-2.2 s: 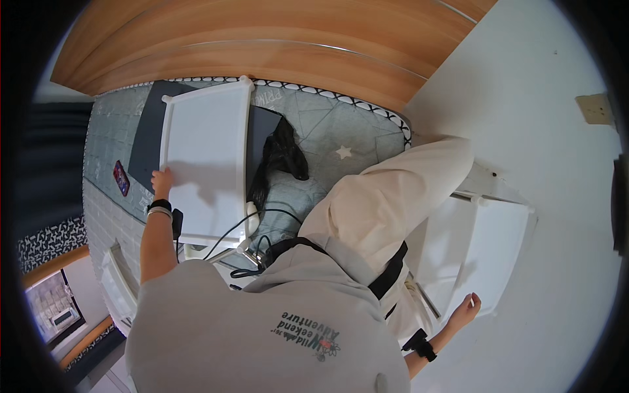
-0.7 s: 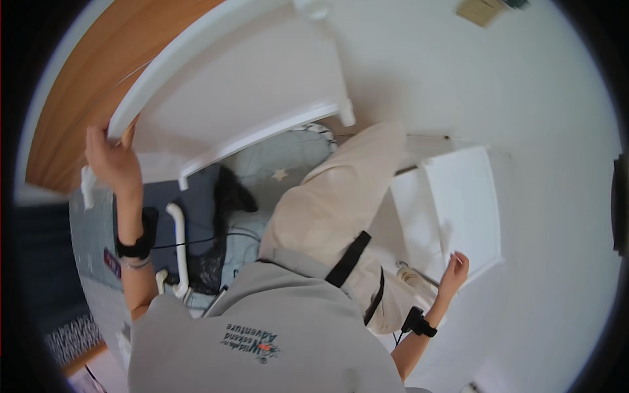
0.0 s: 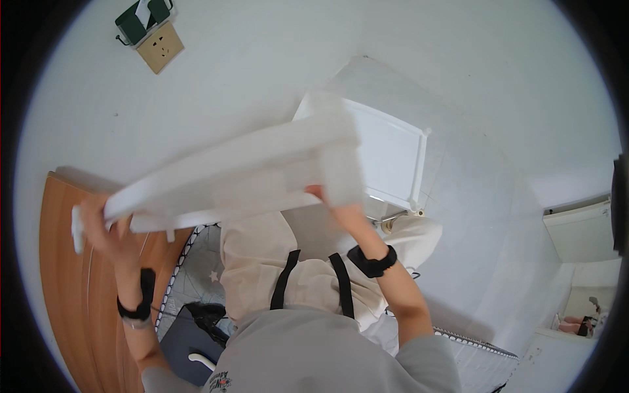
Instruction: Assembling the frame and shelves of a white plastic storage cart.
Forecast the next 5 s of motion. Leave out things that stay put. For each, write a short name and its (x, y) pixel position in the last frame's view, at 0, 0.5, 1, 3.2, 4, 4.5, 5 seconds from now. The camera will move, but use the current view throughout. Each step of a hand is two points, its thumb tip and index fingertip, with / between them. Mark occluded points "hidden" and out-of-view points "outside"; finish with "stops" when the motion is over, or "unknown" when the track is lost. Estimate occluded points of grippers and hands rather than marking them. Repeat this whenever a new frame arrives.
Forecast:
white plastic shelf tray: (231, 177) (364, 141) (395, 118) (365, 150) (356, 147) (347, 158) (347, 158)
left hand: (122, 203)/(111, 200) (261, 105)/(250, 72) (263, 120)/(261, 109) (274, 130)/(270, 144) (229, 140)/(231, 140) (150, 334)/(153, 335) (232, 361)/(223, 363)
right hand: (303, 191)/(317, 179) (432, 199)/(435, 199) (461, 200)/(456, 200) (439, 176)/(434, 182) (439, 184)/(434, 186) (444, 183)/(444, 187) (445, 187)/(444, 179)

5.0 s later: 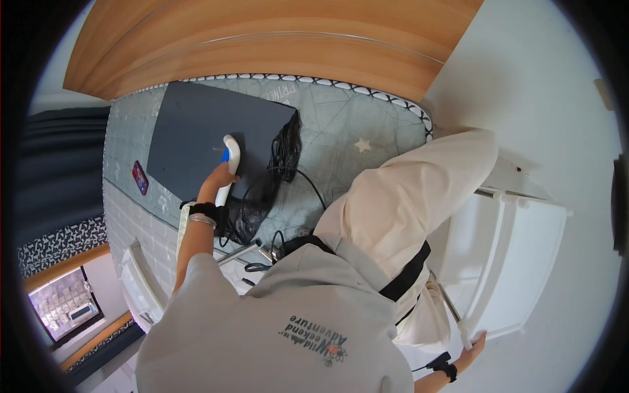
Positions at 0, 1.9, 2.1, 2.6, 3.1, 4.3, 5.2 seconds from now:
white plastic shelf tray: (521, 263) (521, 263) (521, 263) (521, 263) (521, 263) (521, 263) (514, 226)
chrome metal tube: hidden (309, 324) (309, 324) (338, 331) (366, 335) (510, 298) (501, 292)
chrome metal tube: hidden (303, 319) (303, 319) (331, 331) (360, 342) (496, 305) (488, 302)
left hand: (240, 180)/(229, 168) (476, 259)/(474, 249) (475, 267)/(473, 256) (477, 255)/(476, 243) (454, 181)/(453, 174) (490, 218)/(501, 202) (481, 157)/(471, 146)
right hand: (479, 339)/(483, 333) (292, 337)/(289, 333) (297, 323)/(296, 320) (319, 309)/(320, 315) (374, 335)/(375, 343) (509, 294)/(508, 288) (501, 288)/(497, 287)

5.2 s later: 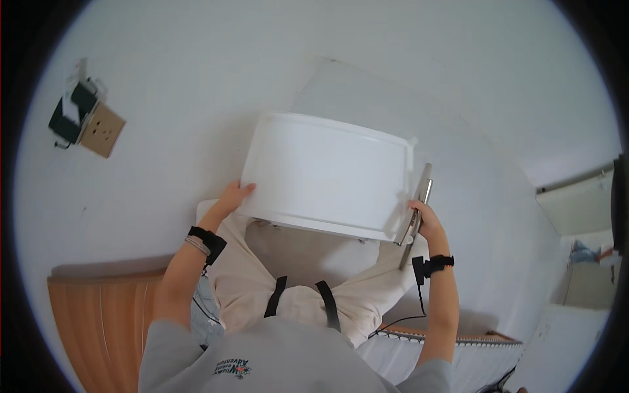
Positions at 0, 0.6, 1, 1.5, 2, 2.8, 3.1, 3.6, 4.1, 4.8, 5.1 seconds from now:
white plastic shelf tray: (329, 175) (178, 201) (117, 325) (136, 324) (143, 316) (126, 321) stops
chrome metal tube: (415, 204) (415, 161) (161, 258) (152, 272) (154, 268) (238, 306) (309, 272) (226, 151) (193, 168) (192, 171) (206, 169)
chrome metal tube: (416, 226) (425, 185) (186, 272) (167, 287) (168, 280) (238, 347) (307, 320) (496, 317) (500, 255) (488, 241) (487, 253)
left hand: (254, 184)/(249, 184) (119, 306)/(118, 295) (139, 389)/(142, 387) (148, 373)/(148, 372) (150, 361)/(149, 359) (226, 335)/(218, 313) (273, 312)/(262, 301) (271, 182)/(270, 190) (247, 169)/(240, 188) (244, 175)/(240, 191) (249, 175)/(244, 192)
right hand: (410, 203)/(409, 206) (398, 182)/(397, 159) (170, 290)/(172, 275) (161, 294)/(158, 285) (165, 292)/(161, 278) (211, 333)/(199, 312) (273, 311)/(271, 283) (502, 289)/(495, 302) (509, 233)/(503, 251) (483, 220)/(487, 236) (492, 228)/(491, 246)

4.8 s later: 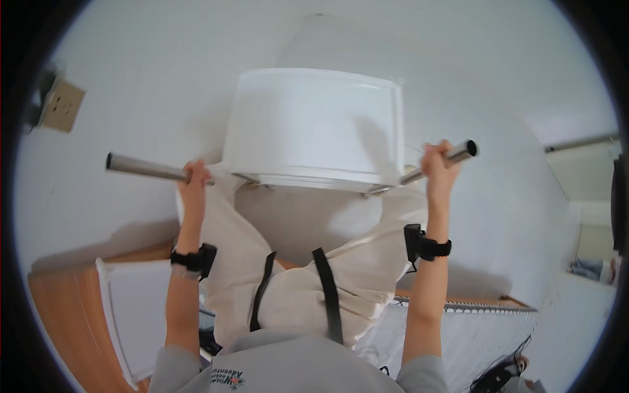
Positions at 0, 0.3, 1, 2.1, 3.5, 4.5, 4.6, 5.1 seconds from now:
chrome metal tube: (160, 172) (170, 168) (186, 152) (193, 145) (189, 156) (188, 160) (183, 164) (189, 161)
chrome metal tube: (438, 164) (442, 176) (440, 176) (438, 174) (442, 181) (440, 178) stops
left hand: (200, 161)/(201, 174) (206, 160)/(206, 175) (220, 150)/(216, 168) (224, 149)/(225, 162) (171, 114)/(168, 143) (169, 125)/(165, 151) (162, 132)/(161, 158) (189, 133)/(188, 152)
right hand: (430, 144)/(438, 160) (443, 151)/(446, 170) (439, 152)/(446, 171) (434, 148)/(436, 166) (474, 142)/(473, 172) (469, 138)/(472, 168) (468, 140)/(471, 168) (488, 183)/(503, 181)

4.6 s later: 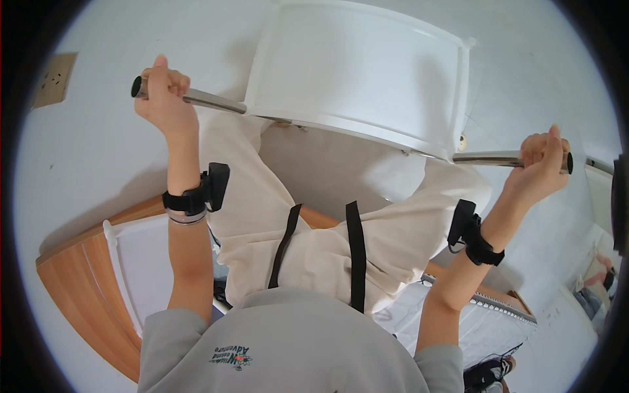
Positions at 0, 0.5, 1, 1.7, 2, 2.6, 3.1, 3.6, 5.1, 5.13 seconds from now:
chrome metal tube: (192, 96) (185, 99) (158, 109) (148, 109) (153, 102) (174, 113) (201, 87) (186, 103) stops
left hand: (165, 59)/(162, 89) (201, 58)/(199, 81) (212, 59)/(208, 82) (203, 68)/(200, 91) (208, 62)/(204, 84) (197, 66)/(197, 89) (254, 102)/(249, 98) (272, 115)/(258, 114) (456, 158)/(459, 143) (456, 158)/(459, 144)
right hand: (553, 127)/(550, 162) (562, 186)/(574, 189) (264, 118)/(264, 104) (269, 117)/(267, 105) (269, 119)/(267, 108) (438, 138)/(441, 131) (407, 140)/(408, 134) (492, 174)/(511, 177) (520, 125)/(518, 150) (519, 128)/(516, 153)

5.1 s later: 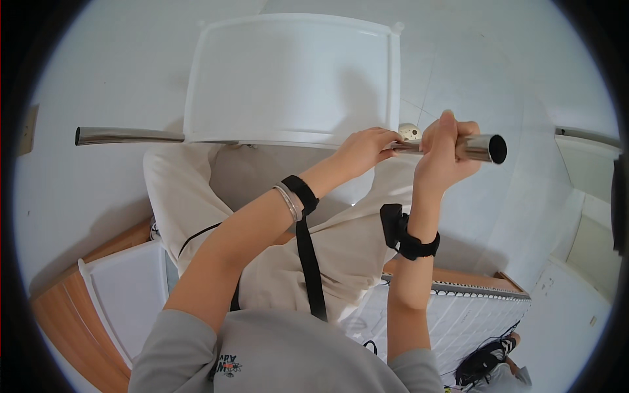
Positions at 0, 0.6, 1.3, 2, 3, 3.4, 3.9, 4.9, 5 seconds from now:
chrome metal tube: (448, 147) (451, 143) (439, 172) stops
pair of chrome metal tubes: hidden hidden hidden hidden (309, 371) (309, 371) (304, 370) (497, 292) (501, 294)
left hand: (396, 155)/(397, 140) (394, 154)/(396, 140) (287, 186)/(295, 172) (114, 320)/(112, 315) (187, 203)/(197, 187) (264, 214)/(273, 193) unknown
right hand: (448, 109)/(449, 137) (454, 110)/(456, 137) (438, 149)/(463, 137) (388, 165)/(390, 147) (395, 352)/(393, 350) (324, 360)/(322, 361) (298, 357)/(291, 359) (481, 296)/(497, 283) (490, 308)/(514, 291)

